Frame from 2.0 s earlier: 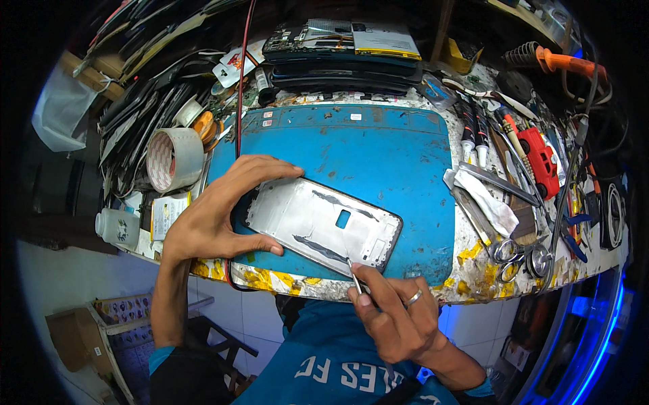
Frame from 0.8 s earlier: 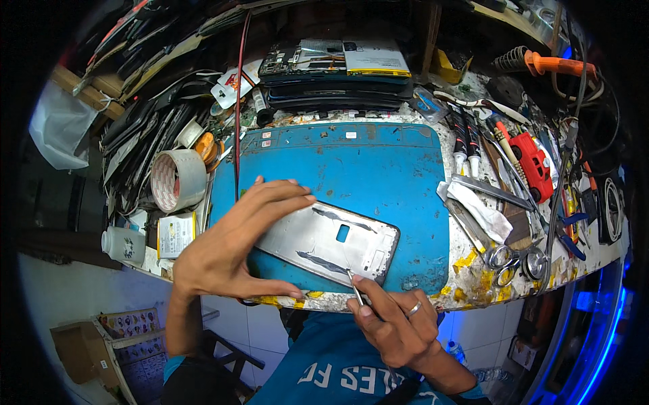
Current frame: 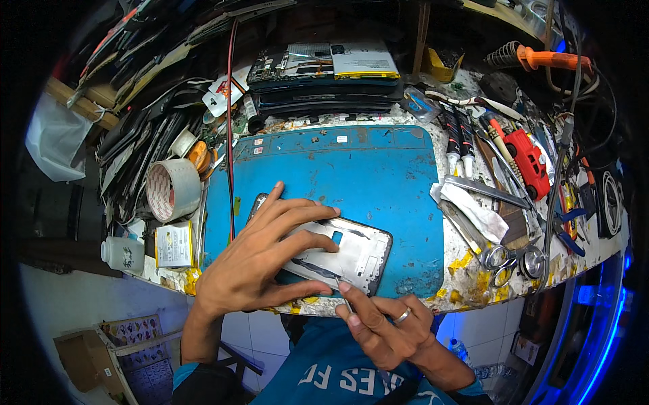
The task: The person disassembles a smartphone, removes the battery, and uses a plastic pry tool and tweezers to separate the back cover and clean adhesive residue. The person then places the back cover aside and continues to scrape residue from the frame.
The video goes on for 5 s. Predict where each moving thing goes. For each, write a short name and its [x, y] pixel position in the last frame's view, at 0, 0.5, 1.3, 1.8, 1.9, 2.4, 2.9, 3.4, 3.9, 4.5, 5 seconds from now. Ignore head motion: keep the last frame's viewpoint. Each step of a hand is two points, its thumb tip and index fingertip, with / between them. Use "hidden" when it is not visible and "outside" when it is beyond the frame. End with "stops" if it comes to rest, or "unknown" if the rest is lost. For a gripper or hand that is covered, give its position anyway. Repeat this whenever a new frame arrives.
slim metal scraping tool: [347, 301] [342, 308] [486, 296] [479, 267] [477, 261] [466, 230] stops
thin black adhesive strand: hidden hidden hidden hidden hidden hidden hidden [331, 259] [325, 253] [316, 246] hidden
left hand: [322, 295]/[331, 249] [320, 294]/[329, 252] [339, 295]/[352, 278] [336, 269]/[331, 264] [330, 267]/[327, 262] [324, 272]/[326, 245] [309, 279]/[312, 208] [309, 279]/[311, 210] [308, 281]/[311, 215] [307, 283]/[310, 217] [307, 282]/[312, 222]
right hand: [339, 314]/[360, 318] [336, 316]/[356, 319] [445, 263]/[470, 249] [455, 239]/[443, 225] [400, 264]/[392, 253] [348, 275]/[350, 256] [349, 267]/[353, 251] [334, 250]/[331, 232] [327, 236]/[323, 214] [327, 208]/[328, 188] [378, 215]/[397, 202]

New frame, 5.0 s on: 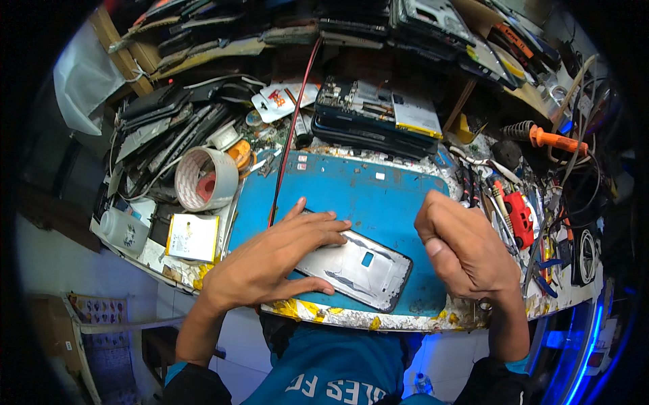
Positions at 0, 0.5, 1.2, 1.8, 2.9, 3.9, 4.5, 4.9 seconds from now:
left hand: [328, 295]/[343, 242] [326, 292]/[339, 227] [276, 299]/[292, 275] [267, 301]/[277, 288] [333, 287]/[363, 215] [332, 296]/[366, 227] [331, 293]/[363, 229] [329, 295]/[362, 231]
right hand: [415, 244]/[429, 236] [494, 220]/[490, 210] [423, 327]/[411, 307] [428, 322]/[418, 306] [381, 289]/[375, 226] [377, 282]/[366, 213] stops

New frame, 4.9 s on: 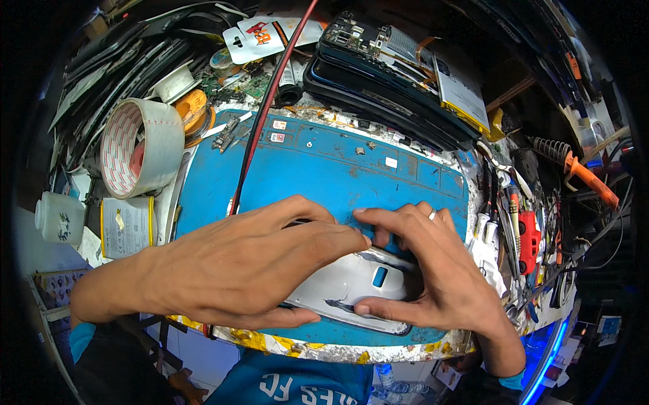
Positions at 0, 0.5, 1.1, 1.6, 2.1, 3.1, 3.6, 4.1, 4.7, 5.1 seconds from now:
silver phone frame with black rim: [340, 280] [339, 282] [336, 280] [336, 279] [337, 277] [329, 272] [330, 271] [341, 276] [336, 276] [337, 271]
left hand: [307, 321]/[362, 247] [304, 321]/[359, 244] [300, 319]/[356, 244] [302, 319]/[356, 244] [305, 313]/[355, 238] [309, 305]/[343, 224] [309, 304]/[342, 226] [308, 310]/[343, 229] [290, 308]/[334, 237] [291, 305]/[333, 231]
right hand: [365, 309]/[361, 214] [371, 311]/[362, 213] [365, 312]/[358, 212] [364, 315]/[357, 215] [382, 308]/[373, 299] [369, 301]/[378, 287] [370, 307]/[380, 291] [466, 300]/[489, 296] [505, 306]/[520, 290] [466, 309]/[486, 298]

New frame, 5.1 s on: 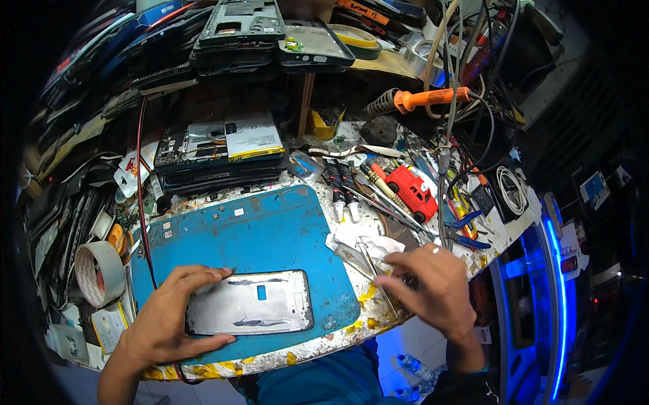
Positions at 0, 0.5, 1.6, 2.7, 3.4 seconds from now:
silver phone frame with black rim: [248, 304] [249, 304] [248, 312] [255, 315] [255, 317]
slim metal scraping tool: [378, 277] [400, 239] [327, 353] [329, 352] [316, 359]
left hand: [231, 341]/[218, 277] [230, 341]/[220, 276] [238, 355]/[232, 277] [247, 354]/[231, 283] [242, 361]/[235, 283]
right hand: [382, 282]/[392, 263] [411, 244]/[394, 229] [304, 358]/[299, 341] [298, 349]/[307, 349] [291, 353]/[315, 357]

